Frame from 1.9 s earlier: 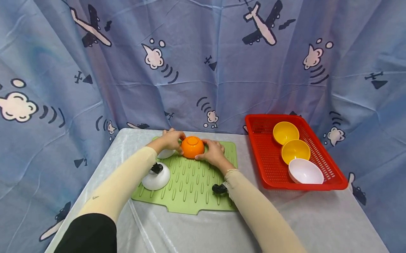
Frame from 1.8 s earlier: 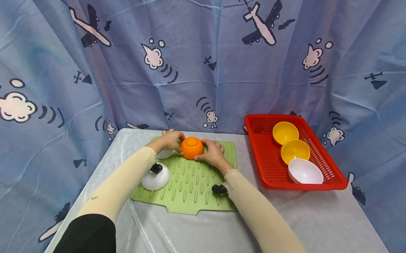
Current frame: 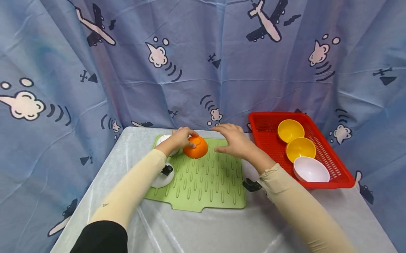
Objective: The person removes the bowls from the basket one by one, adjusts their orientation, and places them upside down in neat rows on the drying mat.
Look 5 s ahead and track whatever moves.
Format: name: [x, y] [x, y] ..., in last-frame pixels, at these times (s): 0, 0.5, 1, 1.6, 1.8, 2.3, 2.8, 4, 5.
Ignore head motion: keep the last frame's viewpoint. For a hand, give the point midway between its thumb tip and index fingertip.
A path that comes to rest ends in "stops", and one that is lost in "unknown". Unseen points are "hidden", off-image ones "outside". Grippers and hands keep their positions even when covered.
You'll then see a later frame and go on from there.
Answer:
white bowl: [311, 171] [311, 171] [311, 171] [311, 170] [311, 170] [308, 169] [306, 153] [241, 164] [220, 172]
left hand: [204, 142] [204, 141] [205, 141] [205, 141] [205, 141] [205, 141] [205, 141] [204, 139] [214, 170]
right hand: [220, 139] [261, 143] [306, 154] [316, 169] [317, 170] [312, 168] [309, 153] [246, 163] [225, 171]

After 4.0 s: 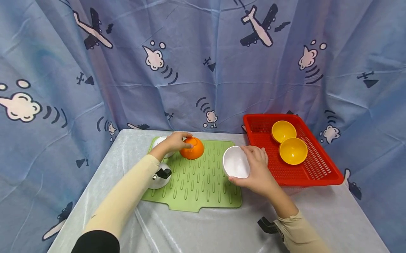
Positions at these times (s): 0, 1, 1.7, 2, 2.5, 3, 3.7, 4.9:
white bowl: [237, 163] [216, 170] [213, 170] [208, 164] [210, 167] [211, 167] [203, 169] [188, 172]
left hand: [200, 140] [210, 169] [212, 172] [209, 169] [209, 172] [207, 169] [201, 170] [187, 172]
right hand: [242, 162] [221, 170] [220, 170] [227, 163] [225, 167] [224, 167] [216, 171] [202, 173]

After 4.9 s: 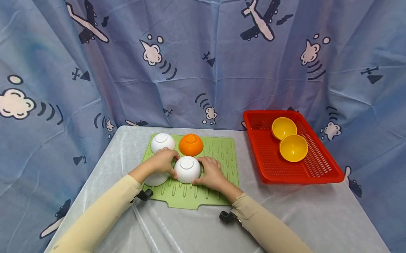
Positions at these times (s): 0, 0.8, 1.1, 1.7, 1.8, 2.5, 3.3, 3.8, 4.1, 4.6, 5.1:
yellow bowl: [294, 148] [294, 148] [294, 148] [294, 148] [294, 148] [293, 149] [293, 156] [293, 152] [291, 143] [271, 141] [236, 161]
left hand: [186, 169] [197, 165] stops
right hand: [201, 171] [202, 171] [213, 170] [282, 143] [286, 141] [295, 145] [298, 157] [296, 151] [295, 143] [273, 141] [240, 160]

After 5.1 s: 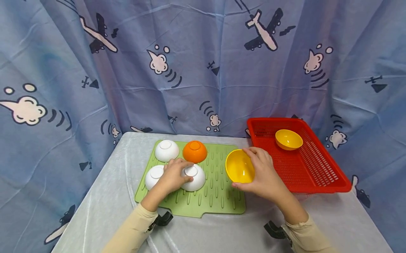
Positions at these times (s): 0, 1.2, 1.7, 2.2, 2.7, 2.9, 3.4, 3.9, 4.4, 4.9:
yellow bowl: [240, 167] [223, 181] [220, 173] [219, 174] [219, 175] [219, 172] [218, 163] [221, 144] [224, 146] [225, 151]
left hand: [200, 171] [222, 182] [219, 176] [218, 177] [219, 175] [216, 171] [216, 162] [221, 143] [224, 144] [224, 150]
right hand: [244, 166] [227, 181] [235, 173] [233, 174] [233, 175] [234, 172] [233, 165] [236, 148] [237, 149] [238, 153]

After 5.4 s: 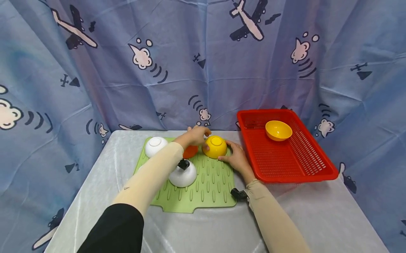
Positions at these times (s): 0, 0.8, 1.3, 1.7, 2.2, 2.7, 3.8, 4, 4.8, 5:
yellow bowl: [278, 131] [278, 131] [278, 131] [278, 131] [278, 131] [276, 131] [271, 121] [265, 119] [238, 150] [232, 158]
right hand: [228, 148] [228, 151] [232, 154] [268, 120] [281, 119] [283, 128] [278, 122] [272, 120] [247, 150] [240, 158]

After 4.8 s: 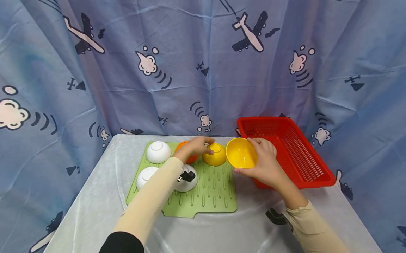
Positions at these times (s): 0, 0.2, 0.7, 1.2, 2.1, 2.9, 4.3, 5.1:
yellow bowl: [241, 154] [235, 161] [227, 171] [219, 175] [215, 172] stops
left hand: [222, 146] [221, 145] [213, 162] [215, 178] [214, 175] [215, 180] [214, 170] [215, 169]
right hand: [248, 154] [241, 162] [234, 171] [227, 176] [233, 167] [229, 172] stops

